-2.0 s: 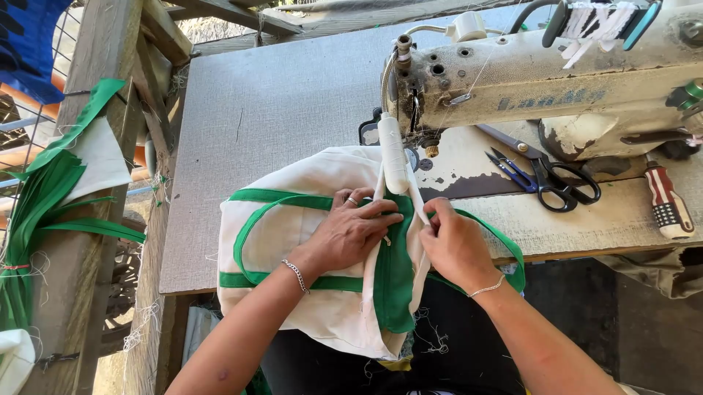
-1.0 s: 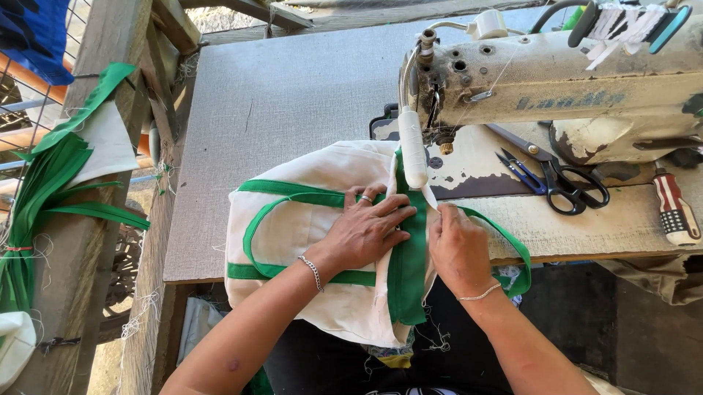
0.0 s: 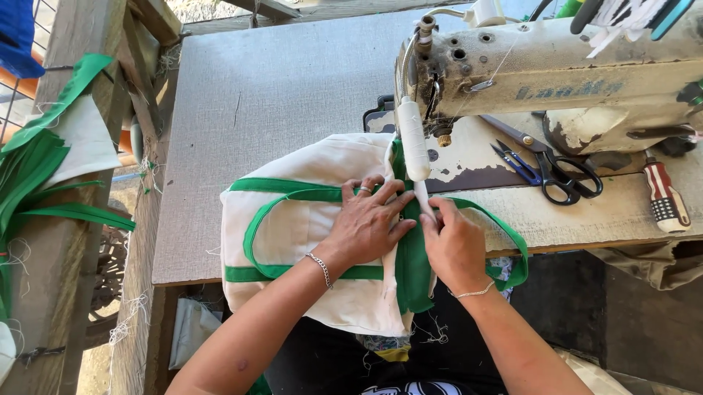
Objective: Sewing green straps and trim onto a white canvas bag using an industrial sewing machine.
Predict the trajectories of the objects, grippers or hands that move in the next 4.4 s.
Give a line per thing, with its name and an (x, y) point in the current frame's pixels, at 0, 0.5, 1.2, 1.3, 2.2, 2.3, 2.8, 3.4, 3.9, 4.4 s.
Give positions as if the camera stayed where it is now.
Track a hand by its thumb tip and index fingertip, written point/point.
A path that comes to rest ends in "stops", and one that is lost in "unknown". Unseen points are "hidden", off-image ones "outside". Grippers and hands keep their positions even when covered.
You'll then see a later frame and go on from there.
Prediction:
left hand: (411, 221)/(412, 196) (403, 210)/(410, 196) (404, 223)/(411, 209) (406, 226)/(411, 208) (397, 206)/(391, 199) (413, 202)/(408, 191) (408, 202)/(401, 196) (398, 213)/(407, 212) (422, 210)/(401, 185) (418, 223)/(422, 192)
right hand: (423, 216)/(429, 204) (416, 230)/(416, 211) (413, 216)/(420, 216) (409, 220)/(413, 207) (410, 218)/(405, 211) (411, 218)/(405, 211) (411, 220)/(405, 211) (412, 220)/(409, 216) stops

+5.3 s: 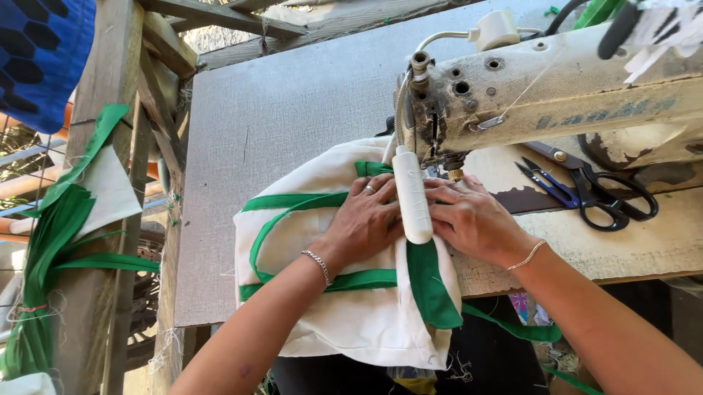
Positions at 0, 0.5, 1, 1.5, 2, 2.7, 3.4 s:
white canvas bag with green straps and zipper: (349, 250) (343, 240) (346, 238) (346, 242) (351, 267) (348, 255) (333, 252)
left hand: (414, 221)/(401, 214) (411, 211)/(404, 199) (431, 327)/(431, 288) (408, 377)/(419, 333) outside/(413, 382) (424, 366)/(429, 298) (405, 368)/(428, 303)
right hand: (422, 222)/(420, 214) (427, 216)/(421, 208) (502, 223)/(486, 213) (488, 257)/(481, 258) (435, 379)/(425, 369) (446, 380)/(437, 373) (423, 379)/(420, 373)

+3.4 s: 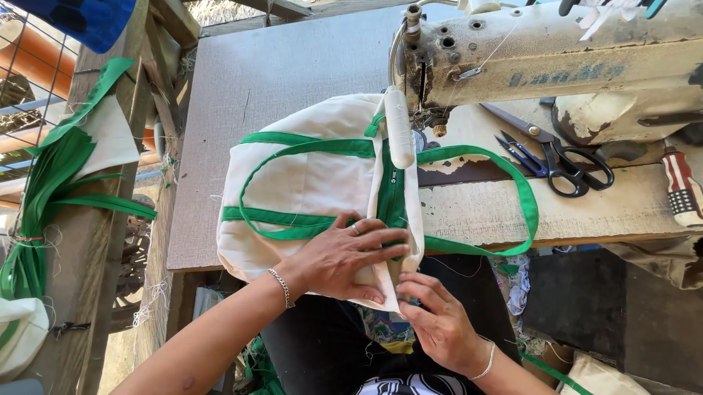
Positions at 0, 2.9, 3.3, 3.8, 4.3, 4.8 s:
left hand: (385, 303)/(410, 249) (416, 300)/(400, 286) (417, 236)/(421, 210) (412, 236)/(417, 190) (402, 238)/(408, 204) (404, 230)/(410, 200)

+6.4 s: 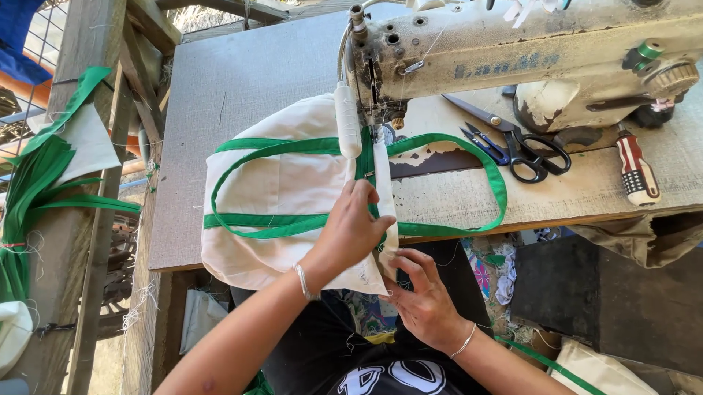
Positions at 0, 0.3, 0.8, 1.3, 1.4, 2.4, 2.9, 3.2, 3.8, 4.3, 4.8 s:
left hand: (388, 217)/(371, 208) (382, 257)/(384, 253) (386, 311)/(387, 262) (359, 272)/(390, 260) (349, 277)/(391, 261) (361, 287)/(381, 262) (376, 230)/(371, 225) (378, 251)/(372, 229) (301, 199)/(313, 196) (380, 212)/(379, 195) (374, 220)/(371, 215)
right hand: (379, 295)/(379, 277) (385, 295)/(382, 285) (389, 294)/(383, 284) (409, 234)/(406, 222) (393, 219)/(399, 206) (381, 229)/(386, 209) (407, 217)/(407, 200) (396, 216)/(397, 200) (410, 204)/(407, 196) (401, 185)/(403, 179) (391, 211)/(396, 206)

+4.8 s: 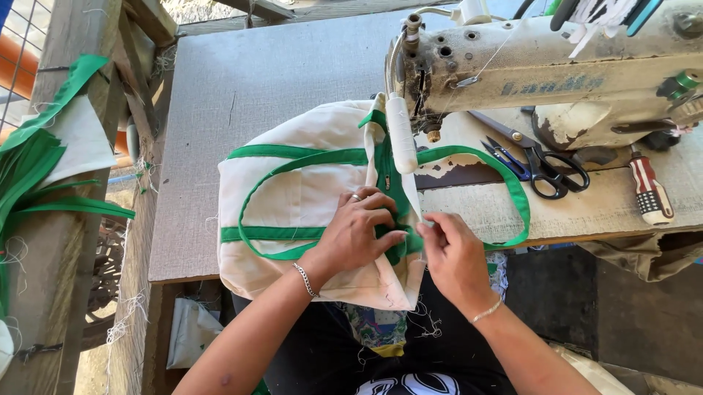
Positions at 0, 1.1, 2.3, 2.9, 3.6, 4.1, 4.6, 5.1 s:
left hand: (403, 233)/(398, 227) (406, 254)/(416, 222) (402, 242)/(397, 246) (404, 225)/(405, 217) (406, 254)/(406, 232) (391, 279)/(411, 256) (393, 304)/(406, 261) (415, 234)/(419, 214)
right hand: (422, 224)/(425, 219) (399, 272)/(425, 254) (426, 281)/(421, 267) (419, 276)/(423, 245) (410, 281)/(410, 249) (419, 285)/(408, 251) (406, 261)/(400, 253) (408, 269)/(403, 260)

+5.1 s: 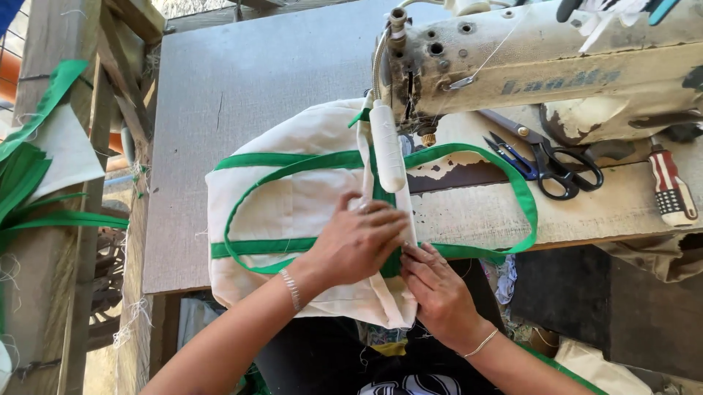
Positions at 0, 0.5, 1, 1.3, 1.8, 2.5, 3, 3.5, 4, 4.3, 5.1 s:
white canvas bag with green straps and zipper: (314, 213) (315, 213) (320, 218) (323, 216) (315, 222) (328, 215) (321, 210) (321, 210) (328, 205) (325, 202) (325, 190)
left hand: (411, 243)/(414, 220) (469, 210)/(482, 180) (411, 230)/(409, 181) (298, 163)/(290, 142) (238, 182)/(222, 195) (252, 192)/(254, 175) (382, 214)/(379, 201) (398, 223)/(405, 193) (396, 215)/(405, 190) (385, 218)/(393, 195) (383, 199)/(400, 178)
right hand: (404, 279)/(398, 269) (402, 276)/(400, 275) (412, 281)/(405, 268) (415, 281)/(410, 268) (419, 278)/(412, 269) (422, 277)/(415, 270) (418, 277)/(410, 270) (418, 279)/(409, 268) (414, 277)/(405, 266) (415, 277)/(406, 264) (409, 260)/(406, 250)

